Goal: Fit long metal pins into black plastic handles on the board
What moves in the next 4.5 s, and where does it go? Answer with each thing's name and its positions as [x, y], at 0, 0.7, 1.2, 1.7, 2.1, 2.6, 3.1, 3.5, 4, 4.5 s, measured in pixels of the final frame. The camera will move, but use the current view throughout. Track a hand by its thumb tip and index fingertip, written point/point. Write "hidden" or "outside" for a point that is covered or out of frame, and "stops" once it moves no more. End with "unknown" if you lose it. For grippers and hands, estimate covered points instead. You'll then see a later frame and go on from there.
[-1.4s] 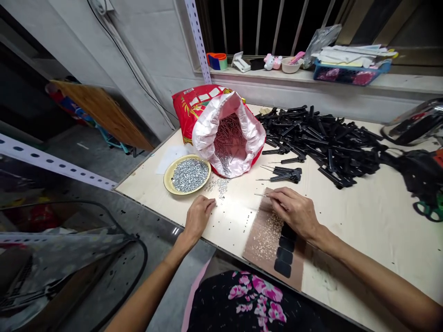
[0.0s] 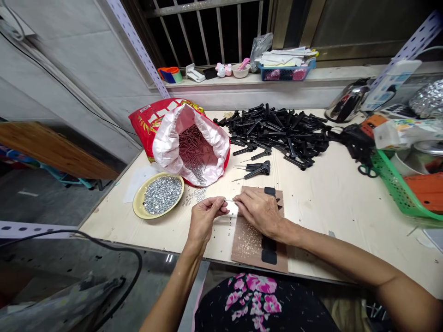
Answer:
black plastic handle with metal pin: [258, 204] [264, 203] [266, 206] [275, 206] [288, 208] [302, 194] [296, 218] [299, 215] [301, 221] [335, 218]
left hand: [224, 200]/[225, 201] [232, 198]/[231, 197] [239, 198]/[238, 199] [251, 198]/[249, 200] [258, 198]/[258, 201] [262, 215]/[261, 198] [259, 213]/[258, 198] [259, 213]/[259, 198] [259, 213]/[258, 198] [256, 214]/[258, 203]
right hand: [238, 203]/[237, 201] [245, 200]/[245, 201] [249, 202]/[248, 203] [260, 202]/[258, 204] [275, 204]/[270, 202] [285, 198]/[284, 199] [283, 212]/[280, 216] [282, 217]/[281, 221] [284, 225]/[281, 225] [270, 185]/[267, 184]

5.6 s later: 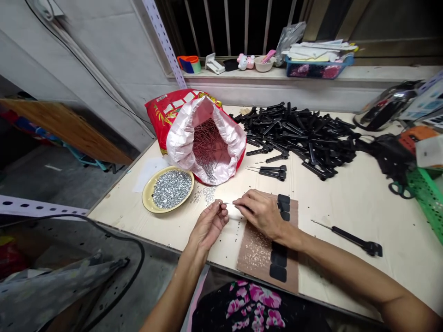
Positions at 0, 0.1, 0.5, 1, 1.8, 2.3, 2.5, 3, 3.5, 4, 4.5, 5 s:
black plastic handle with metal pin: [262, 207] [264, 207] [271, 209] [279, 212] [319, 206] [310, 243] [313, 238] [346, 241] [350, 244] [353, 247] [357, 250] [357, 250]
black plastic handle with metal pin: [272, 174] [272, 174] [272, 174] [272, 174] [272, 174] [272, 174] [272, 174] [272, 174] [272, 174] [273, 174] [270, 201] [267, 211]
left hand: [222, 203]/[221, 203] [226, 202]/[225, 202] [236, 203]/[237, 202] [246, 205]/[248, 205] [271, 214]/[271, 200] [271, 216]/[272, 202] [272, 216]/[272, 202] [268, 215]/[270, 202] [217, 211]/[219, 205] [210, 211]/[212, 211] [210, 208]/[212, 205] [210, 204]/[212, 206]
right hand: [240, 207]/[235, 204] [243, 206]/[237, 204] [251, 208]/[247, 206] [261, 211]/[257, 208] [304, 209]/[300, 210] [303, 238]/[301, 245] [302, 231]/[300, 236] [333, 226]/[329, 225] [259, 172]/[259, 171] [260, 173]/[260, 174] [253, 194]/[248, 193] [249, 204]/[246, 205]

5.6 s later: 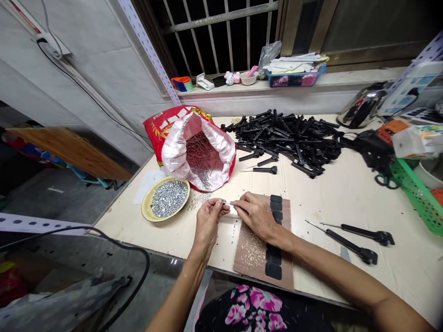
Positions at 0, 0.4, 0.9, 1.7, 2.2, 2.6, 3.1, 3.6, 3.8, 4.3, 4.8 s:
black plastic handle with metal pin: [256, 207] [259, 208] [262, 210] [305, 212] [313, 218] [323, 219] [311, 216] [310, 215] [312, 217] [317, 220] [315, 221]
left hand: [224, 201]/[221, 201] [227, 202]/[224, 201] [232, 205]/[230, 202] [257, 205]/[258, 200] [268, 216]/[271, 205] [256, 206]/[257, 200] [264, 201]/[262, 205] [274, 202]/[271, 202] [274, 204]/[270, 200] [277, 208]/[274, 205] [278, 208]/[275, 206]
right hand: [237, 208]/[231, 205] [240, 207]/[235, 204] [244, 209]/[240, 207] [286, 208]/[280, 205] [291, 219]/[287, 219] [302, 215]/[295, 211] [290, 210]/[283, 207] [286, 209]/[280, 206] [286, 209]/[281, 207] [287, 213]/[285, 212] [286, 214]/[283, 212]

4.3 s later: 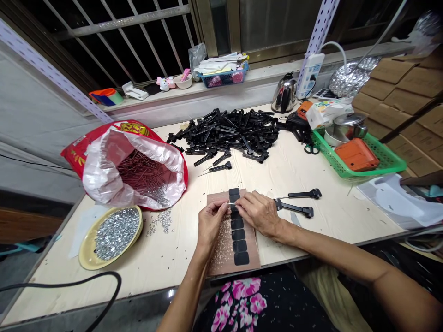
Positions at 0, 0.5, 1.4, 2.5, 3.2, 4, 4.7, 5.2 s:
black plastic handle with metal pin: [258, 204] [257, 205] [263, 209] [265, 206] [304, 205] stops
black plastic handle with metal pin: [220, 167] [220, 167] [220, 167] [220, 167] [220, 167] [217, 174] [215, 208] [219, 212]
left hand: [228, 204]/[228, 202] [230, 205]/[229, 202] [224, 209]/[224, 202] [221, 209]/[220, 200] [205, 218]/[208, 211] [165, 231]/[168, 230] [172, 221]/[175, 218] [183, 223]/[181, 214]
right hand: [239, 206]/[238, 205] [239, 207]/[237, 205] [247, 210]/[248, 213] [247, 218]/[248, 222] [221, 174]/[222, 174] [201, 180]/[200, 179] [192, 215]/[192, 215] [198, 215]/[196, 216]

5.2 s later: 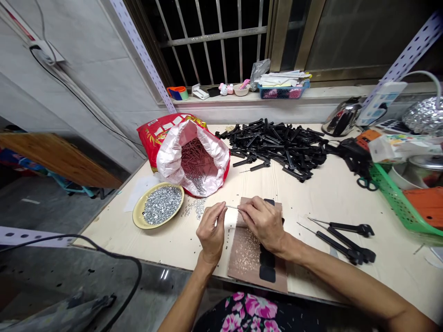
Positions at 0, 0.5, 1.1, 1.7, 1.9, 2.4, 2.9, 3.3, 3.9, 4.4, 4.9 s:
black plastic handle with metal pin: [260, 214] [276, 217] [299, 229] [307, 234] [306, 233] [304, 233] [305, 233] [305, 233] [310, 227] [304, 226] [302, 219]
left hand: [227, 212]/[227, 204] [247, 210]/[249, 203] [263, 222]/[268, 215] [271, 228]/[277, 221] [270, 226]/[275, 219] [272, 223]/[273, 220] [270, 222]/[272, 219] [271, 222]/[272, 219] [278, 217]/[274, 217] [276, 215]/[273, 215] [274, 212]/[270, 216]
right hand: [243, 210]/[239, 210] [261, 209]/[258, 209] [282, 222]/[280, 223] [288, 227]/[287, 229] [288, 227]/[286, 228] [286, 226]/[287, 230] [287, 227]/[287, 227] [287, 227]/[285, 226] [291, 221]/[285, 220] [285, 219]/[281, 223] [282, 217]/[280, 217]

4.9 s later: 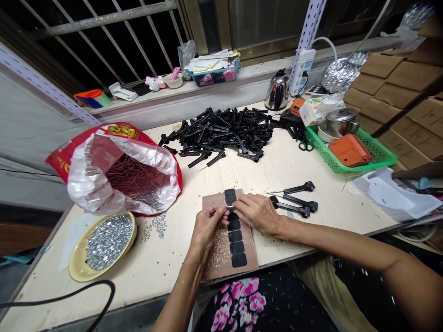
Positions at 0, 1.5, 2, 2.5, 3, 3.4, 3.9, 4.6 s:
black plastic handle with metal pin: [255, 203] [247, 206] [260, 206] [260, 204] [262, 208] [265, 215] [263, 203] [265, 234]
left hand: [228, 207]/[228, 211] [220, 208]/[219, 213] [222, 209]/[227, 207] [230, 219]/[232, 207] [232, 226]/[237, 215] [226, 231]/[227, 213] [223, 229]/[220, 209] [221, 228]/[216, 208]
right hand: [238, 208]/[237, 208] [227, 210]/[226, 208] [243, 209]/[242, 209] [242, 208]/[243, 209] [246, 216]/[247, 218] [247, 218]/[247, 221] [247, 215]/[249, 222] [245, 229]/[250, 238]

